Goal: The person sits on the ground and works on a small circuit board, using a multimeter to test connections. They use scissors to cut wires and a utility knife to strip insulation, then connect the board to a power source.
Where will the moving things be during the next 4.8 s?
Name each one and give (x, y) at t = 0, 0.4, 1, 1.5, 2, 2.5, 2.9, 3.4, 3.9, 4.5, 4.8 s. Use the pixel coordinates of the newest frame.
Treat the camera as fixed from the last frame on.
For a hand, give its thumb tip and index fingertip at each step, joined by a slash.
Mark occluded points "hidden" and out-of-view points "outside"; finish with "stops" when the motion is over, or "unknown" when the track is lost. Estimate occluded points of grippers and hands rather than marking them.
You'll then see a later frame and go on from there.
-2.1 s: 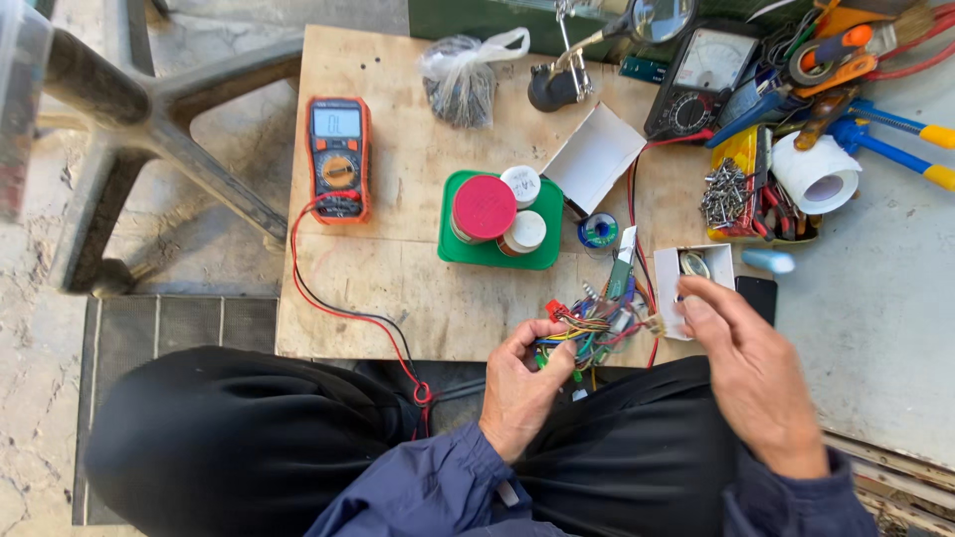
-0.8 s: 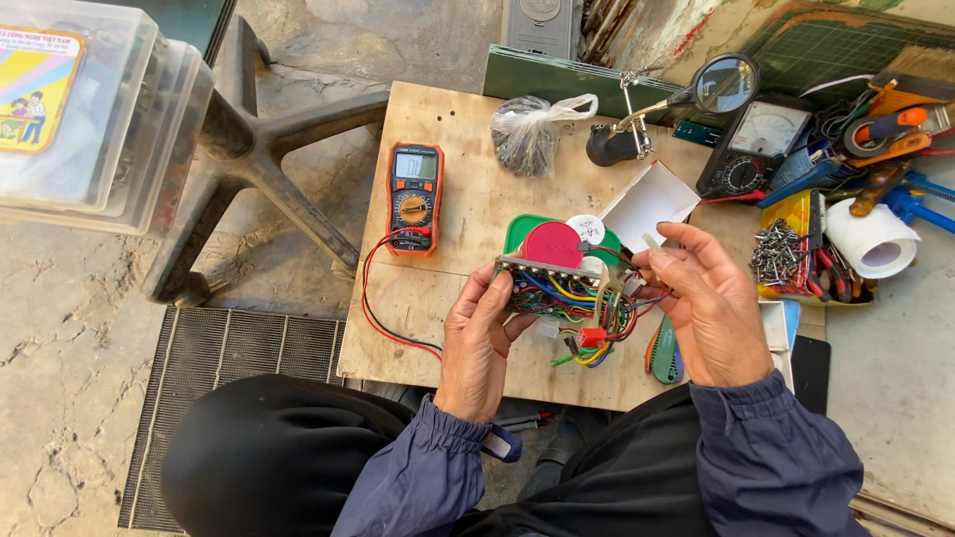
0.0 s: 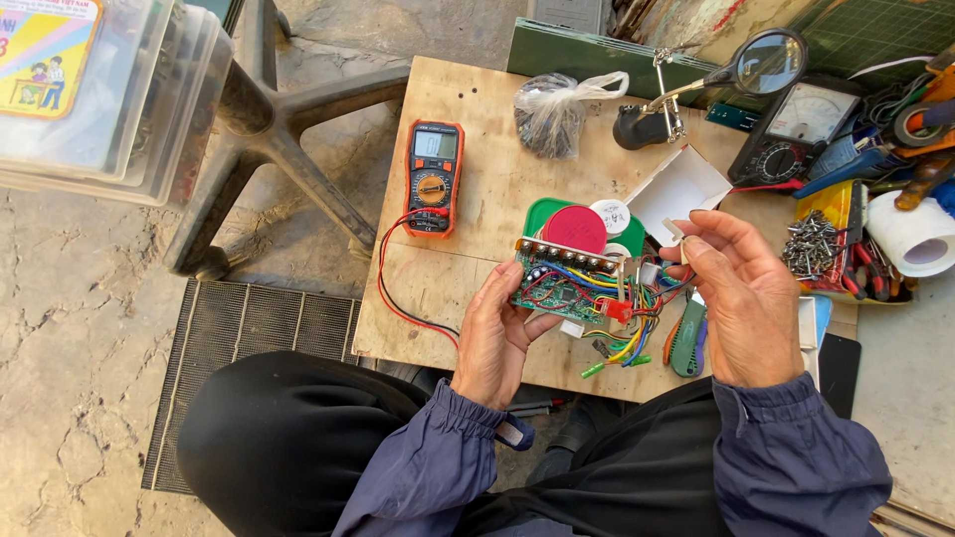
green circuit board with colored wires: (570, 286) (571, 287) (572, 281) (595, 275) (611, 282) (610, 282) (608, 286) (552, 259) (530, 258) (497, 268) (499, 268)
left hand: (516, 272)/(523, 267) (519, 272)/(527, 268) (528, 275)/(540, 259) (606, 323)/(573, 240) (620, 332)/(581, 248) (618, 334)/(579, 249) (629, 353)/(581, 247) (576, 297)/(523, 235) (531, 305)/(503, 234) (481, 263)/(517, 236) (478, 262)/(522, 235)
right hand: (690, 246)/(695, 218) (681, 245)/(682, 224) (585, 283)/(588, 274) (615, 279)/(615, 265) (608, 287)/(611, 257) (608, 286)/(610, 254) (610, 284)/(609, 253) (592, 291)/(592, 263) (603, 297)/(612, 259) (512, 417)/(519, 402) (535, 395)/(523, 389)

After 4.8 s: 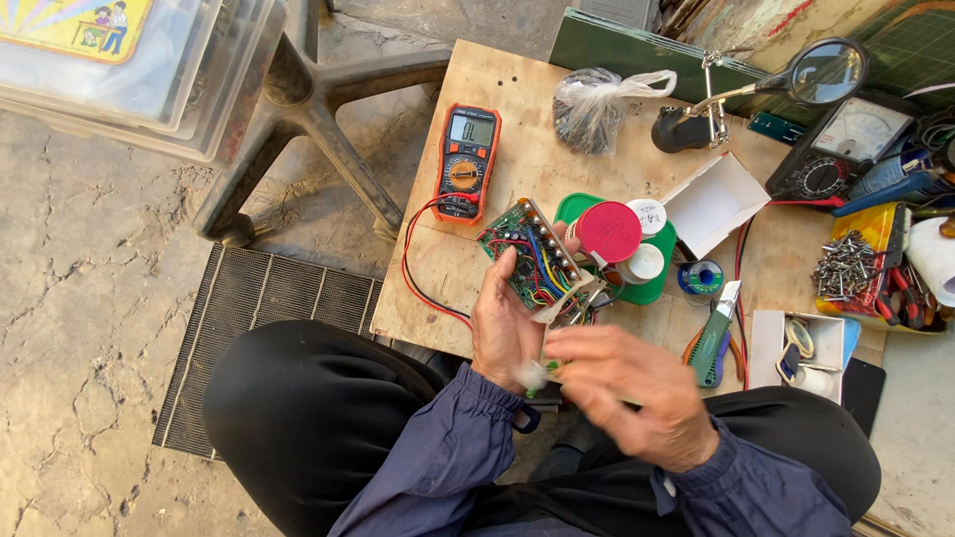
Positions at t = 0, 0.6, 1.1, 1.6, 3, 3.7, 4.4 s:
green circuit board with colored wires: (533, 258) (555, 269) (576, 283) (564, 293) (610, 331) (608, 324) (551, 315)
left hand: (513, 250)/(558, 227) (535, 280)/(536, 242) (557, 291)/(573, 234) (544, 336)/(551, 364) (610, 344)/(613, 351) (611, 332)/(605, 320) (569, 342)/(560, 339)
right hand: (567, 386)/(554, 379) (594, 307)/(593, 302) (588, 305)/(581, 299) (607, 305)/(607, 314) (631, 332)/(643, 311) (629, 335)/(638, 313) outside

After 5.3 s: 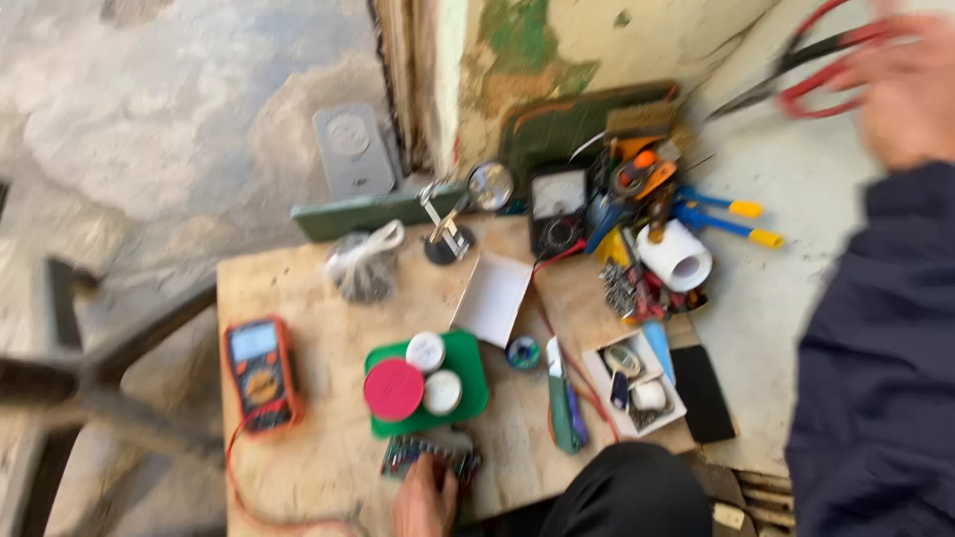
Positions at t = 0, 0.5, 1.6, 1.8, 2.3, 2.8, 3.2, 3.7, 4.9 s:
green circuit board with colored wires: (430, 455) (363, 488) (428, 440) (427, 440) (427, 438) (427, 439) (428, 441) (428, 441) (412, 454)
red-handled scissors: (813, 67) (436, 516) outside outside outside outside outside outside outside
left hand: (453, 466)/(443, 463) (400, 426)/(445, 428) (460, 452)/(450, 443) (454, 449)/(453, 443) (449, 447)/(452, 453) (445, 448)/(451, 456) (444, 451)/(448, 461) (444, 451)/(447, 460) (433, 465)/(431, 470)
right hand: (841, 103)/(839, 69) outside/(518, 527) (512, 534)/outside outside outside (475, 536)/outside outside outside (483, 534)/outside

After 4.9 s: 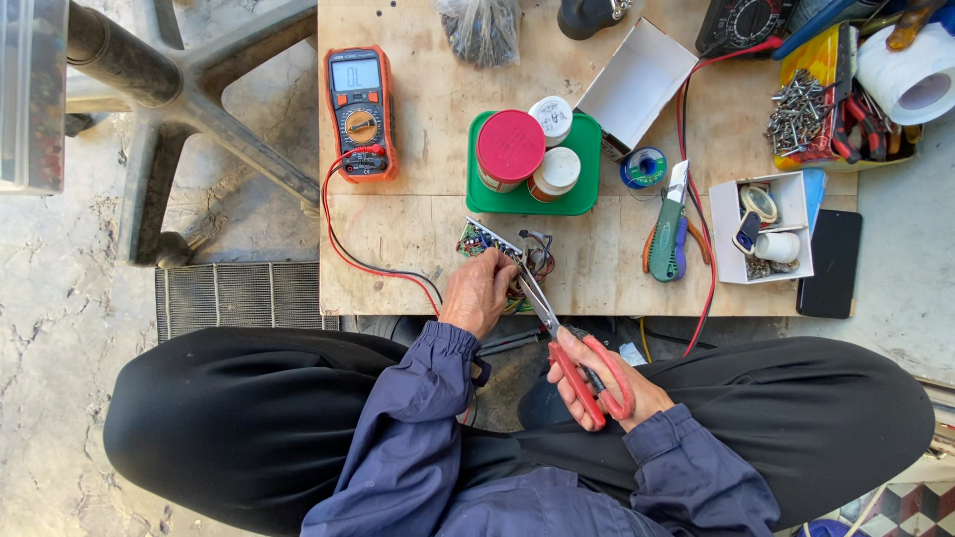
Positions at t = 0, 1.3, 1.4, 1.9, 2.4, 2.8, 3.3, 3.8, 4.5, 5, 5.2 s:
red-handled scissors: (566, 346) (567, 342) (567, 339) (572, 347) (580, 339) (572, 340) (574, 324) (575, 323) (595, 306) (547, 280) (545, 280)
small black scrap piece: hidden hidden hidden hidden hidden (538, 237) (541, 230) (535, 231) (493, 213) (166, 236) hidden
left hand: (513, 268)/(508, 272) (503, 268)/(504, 271) (501, 266)/(504, 270) (498, 257)/(502, 254) (549, 260)/(554, 232) (549, 251)/(555, 239) (547, 242)/(549, 240) (540, 237)/(545, 244) (479, 212)/(487, 215) (151, 237)/(171, 236) (249, 234)/(252, 225)
right hand: (560, 331)/(547, 378) (548, 339)/(554, 377) (548, 336)/(553, 374) (578, 330)/(558, 383) (621, 332)/(566, 380) (604, 342)/(562, 379) (560, 346)/(608, 344) (559, 348)/(607, 343) (590, 302)/(577, 323) (575, 285)/(601, 278) (583, 288)/(609, 274)

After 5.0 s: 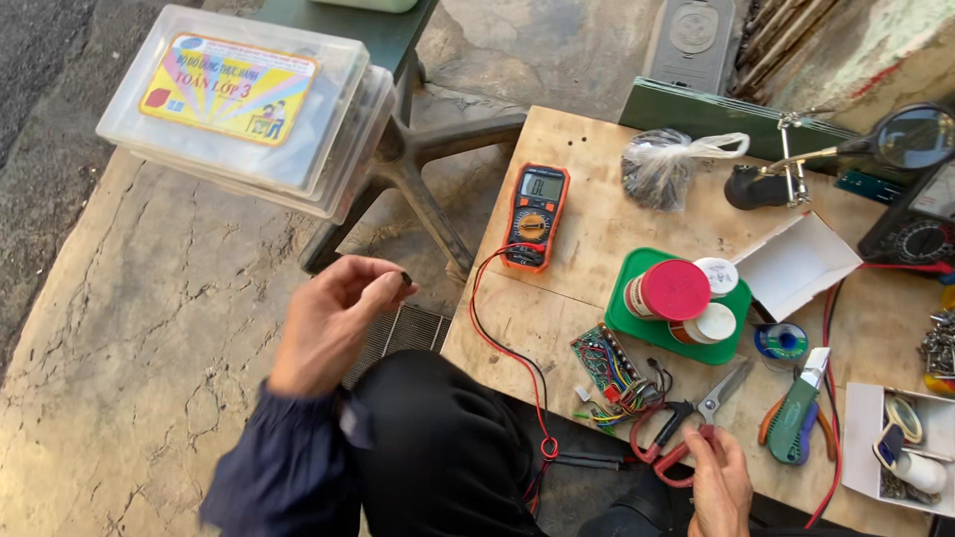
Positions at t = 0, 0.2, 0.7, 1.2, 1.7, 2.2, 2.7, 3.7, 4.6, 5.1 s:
green circuit board with colored wires: (612, 370) (612, 370) (612, 370) (612, 370) (612, 370) (606, 366) (605, 373) (611, 370) (590, 366) (588, 364)
left hand: (399, 277)/(406, 279) (416, 281)/(421, 274) (427, 273)/(433, 260) (396, 280)/(400, 239) (358, 244)/(366, 214) (390, 282)/(414, 257) (587, 364)/(570, 354) (617, 375)/(590, 352) (627, 358)/(595, 347) (625, 360)/(601, 346)
right hand: (689, 428)/(712, 430) (695, 433)/(721, 428) (701, 441)/(713, 426) (679, 417)/(686, 402) (672, 409)/(674, 393) (610, 408)/(629, 381) (663, 374)/(656, 371) (642, 388)/(657, 374) (650, 382)/(649, 380) (636, 400)/(636, 394)

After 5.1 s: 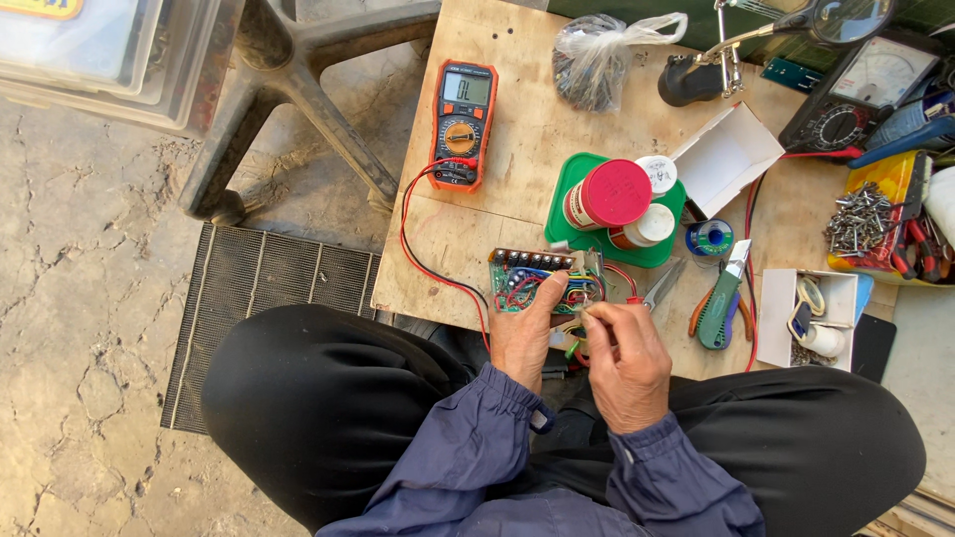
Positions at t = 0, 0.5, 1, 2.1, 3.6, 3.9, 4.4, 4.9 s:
green circuit board with colored wires: (537, 283) (540, 281) (537, 282) (526, 299) (568, 334) (578, 336) (574, 332) (573, 341)
left hand: (574, 275)/(547, 264) (567, 271)/(547, 256) (578, 262)/(537, 252) (545, 284)/(522, 285) (586, 313)/(588, 317) (598, 326)/(600, 312) (614, 327)/(589, 305) (608, 319)/(585, 321)
right hand: (586, 315)/(587, 308) (605, 287)/(566, 284) (583, 294)/(583, 291) (574, 308)/(572, 305) (619, 311)/(618, 279) (621, 301)/(618, 295) (622, 304)/(614, 306) (631, 306)/(627, 303)

